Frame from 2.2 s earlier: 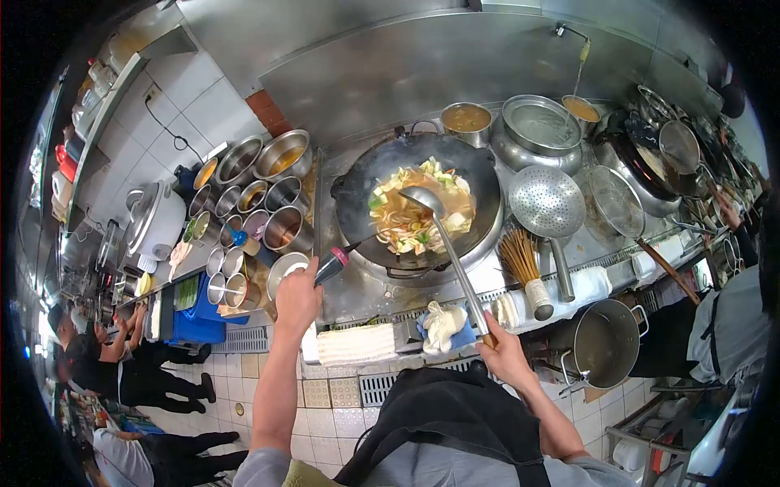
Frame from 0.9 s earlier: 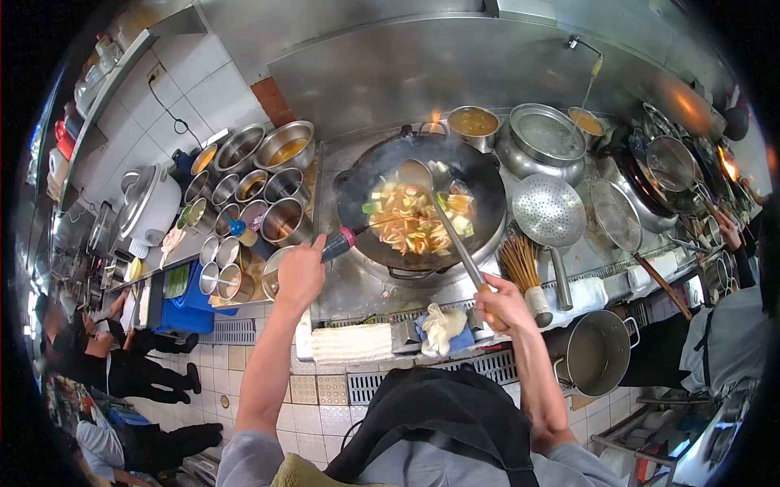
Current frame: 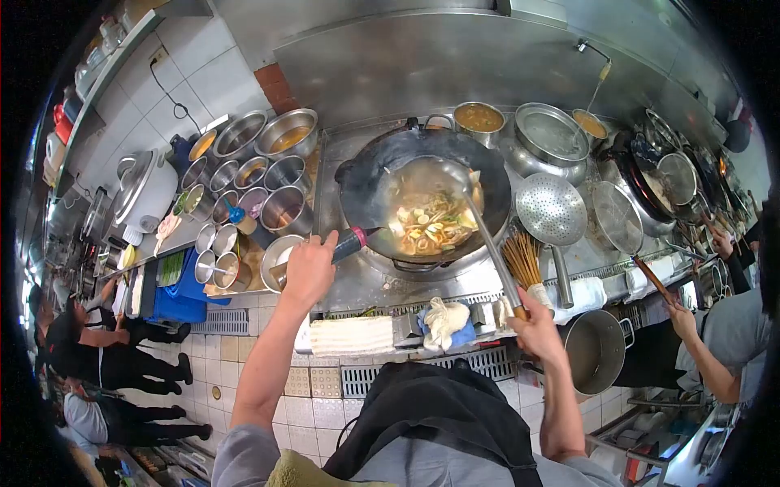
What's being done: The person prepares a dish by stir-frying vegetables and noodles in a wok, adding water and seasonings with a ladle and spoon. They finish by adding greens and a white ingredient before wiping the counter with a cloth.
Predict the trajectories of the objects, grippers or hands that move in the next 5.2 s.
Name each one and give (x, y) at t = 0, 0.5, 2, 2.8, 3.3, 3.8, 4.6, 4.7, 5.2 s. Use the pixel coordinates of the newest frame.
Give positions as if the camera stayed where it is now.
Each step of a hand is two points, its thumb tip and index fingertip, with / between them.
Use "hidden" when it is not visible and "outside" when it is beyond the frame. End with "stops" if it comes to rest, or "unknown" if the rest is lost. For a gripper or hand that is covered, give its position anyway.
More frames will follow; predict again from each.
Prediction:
long steel ladle with wooden handle: (485, 236) (479, 256) (461, 282) (443, 216) (424, 200) (460, 199) (495, 272) (494, 261) (523, 234)
dark sauce squeeze bottle with red cap: (346, 245) (347, 239) (232, 242) (243, 246) stops
left hand: (330, 268)/(333, 235) (326, 253)/(334, 231) (237, 237)/(224, 230) (244, 275)/(225, 267) (336, 361)/(319, 345) (410, 387)/(402, 370) (449, 391)/(443, 381) (461, 386)/(455, 376) (496, 367)/(494, 340)
right hand: (508, 322)/(514, 288) (491, 357)/(503, 325) (519, 400)/(530, 355) (454, 291)/(466, 270) (449, 265)/(456, 243) (503, 261)/(499, 232) (571, 335)/(561, 307) (561, 335)/(555, 306) (561, 334)/(561, 307)

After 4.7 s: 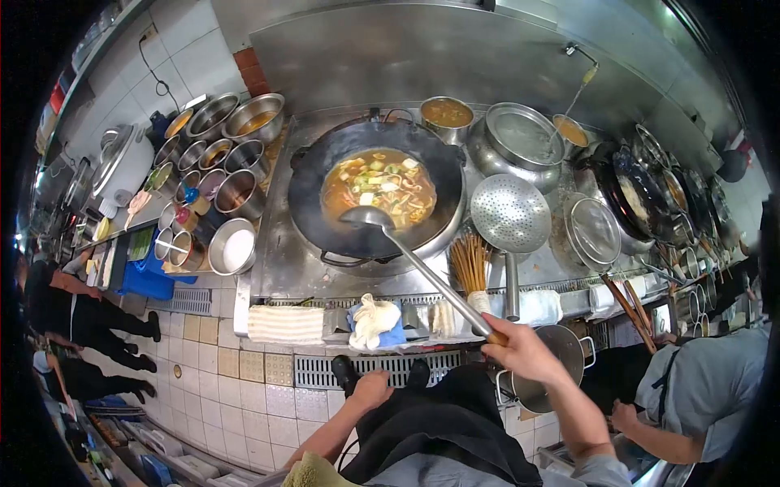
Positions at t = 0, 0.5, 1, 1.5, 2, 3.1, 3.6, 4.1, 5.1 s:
long steel ladle with wooden handle: (417, 262) (459, 235) (519, 219) (457, 242) (444, 244) (545, 168) (495, 177) (289, 256) (246, 275)
left hand: (392, 389)/(387, 378) (436, 373)/(436, 345) (434, 370)/(438, 350) (435, 363)/(439, 352) (436, 362)/(442, 348) (327, 446)/(315, 443) (303, 418)/(299, 416) (227, 270)/(231, 272) (231, 274)/(232, 272)
right hand: (486, 353)/(485, 319) (489, 352)/(495, 321) (532, 325)/(531, 300) (489, 359)/(489, 321) (479, 362)/(482, 320) (534, 211)/(537, 203) (539, 240)/(530, 238) (367, 345)/(334, 323) (286, 354)/(288, 324)

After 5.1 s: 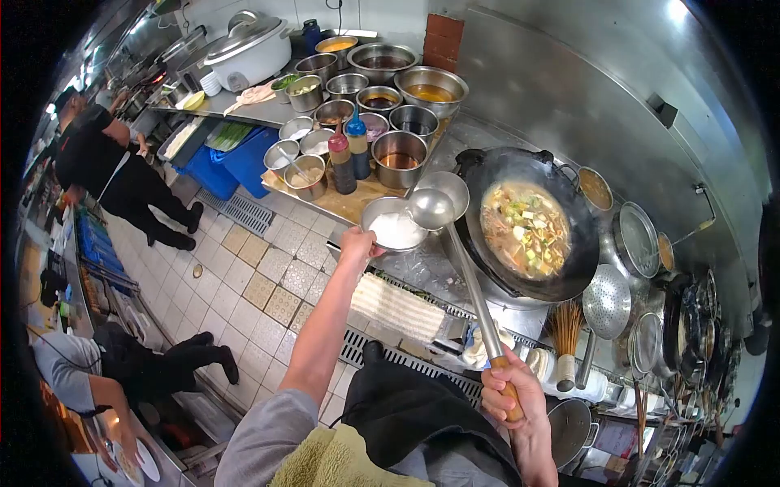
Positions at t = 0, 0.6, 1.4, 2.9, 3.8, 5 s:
long steel ladle with wooden handle: (469, 274) (480, 269) (420, 244) (398, 249) stops
steel bowl of white starch slurry: (394, 224) (394, 202) (367, 204) stops
left hand: (373, 235)/(374, 233) (378, 223)/(374, 224) (363, 225)/(364, 222) (360, 221)/(362, 219) (371, 222)/(370, 220) (356, 222)/(349, 209)
right hand: (498, 371)/(490, 339) (505, 382)/(501, 342) (444, 352)/(453, 308) (447, 350)/(449, 310) (424, 351)/(430, 315) (418, 346)/(429, 307)

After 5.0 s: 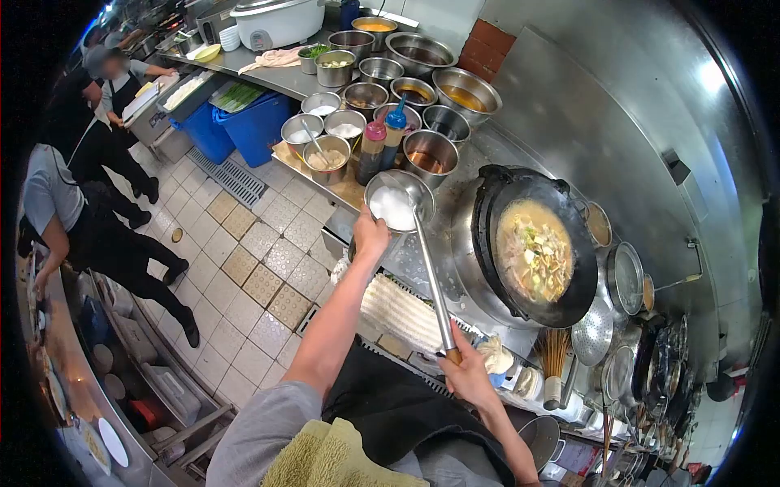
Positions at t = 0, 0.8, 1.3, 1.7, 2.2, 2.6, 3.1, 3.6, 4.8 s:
long steel ladle with wooden handle: (428, 258) (426, 256) (436, 251) (426, 263) (434, 251) (425, 261) (434, 251) (427, 266) (444, 262)
left hand: (380, 220)/(373, 205) (375, 209)/(369, 197) (378, 215)/(368, 205) (377, 213)/(368, 201) (381, 216)/(374, 211) (377, 213)/(373, 208) (380, 217)/(377, 211) (380, 216)/(376, 209) (391, 246)/(374, 223)
right hand: (442, 362)/(454, 324) (445, 364)/(455, 326) (458, 355)/(466, 319) (449, 370)/(456, 332) (454, 355)/(463, 318) (449, 369)/(457, 331) (460, 354)/(466, 316) (446, 375)/(454, 334) (466, 367)/(469, 324)

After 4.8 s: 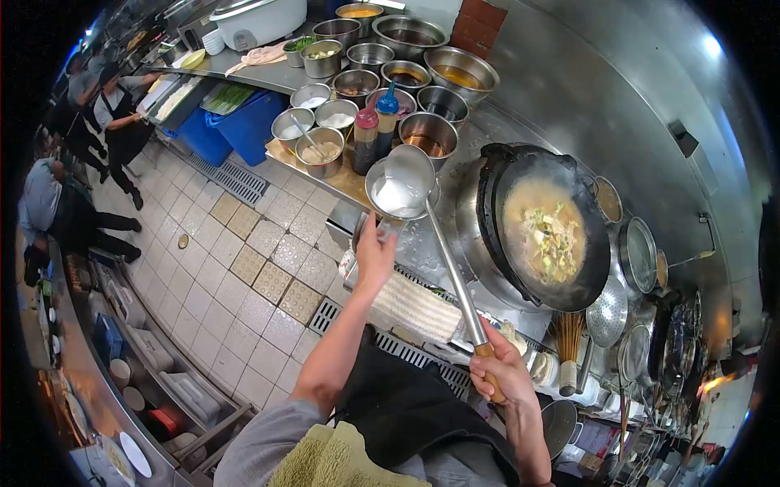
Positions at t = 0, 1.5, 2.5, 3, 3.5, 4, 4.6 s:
long steel ladle with wooden handle: (446, 252) (584, 340) (586, 300) (573, 298) (588, 305) (597, 305) (586, 295)
left hand: (393, 237)/(373, 214) (440, 333)/(424, 289) unknown
right hand: (475, 363)/(477, 317) (565, 420)/(569, 396) (576, 365)/(573, 351) (571, 396)/(567, 367) (571, 386)/(573, 359) (584, 358)/(583, 346) (579, 352)/(579, 343)

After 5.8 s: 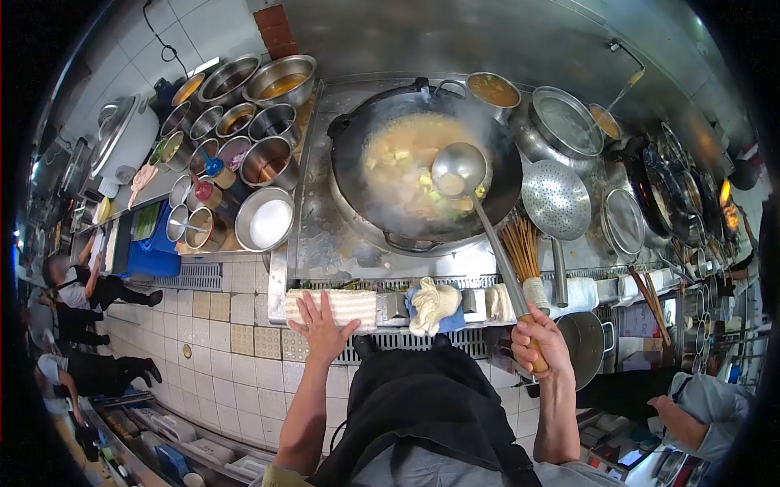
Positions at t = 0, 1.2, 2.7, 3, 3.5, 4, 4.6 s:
long steel ladle with wooden handle: (492, 236) (441, 236) (454, 209) (461, 213) (492, 246) (476, 244) (458, 240)
right hand: (522, 322)/(521, 295) (495, 333)/(486, 304) (483, 283)/(480, 265) (508, 293)/(503, 285) (524, 342)/(520, 311) (514, 329)/(508, 306) (502, 328)/(494, 301)

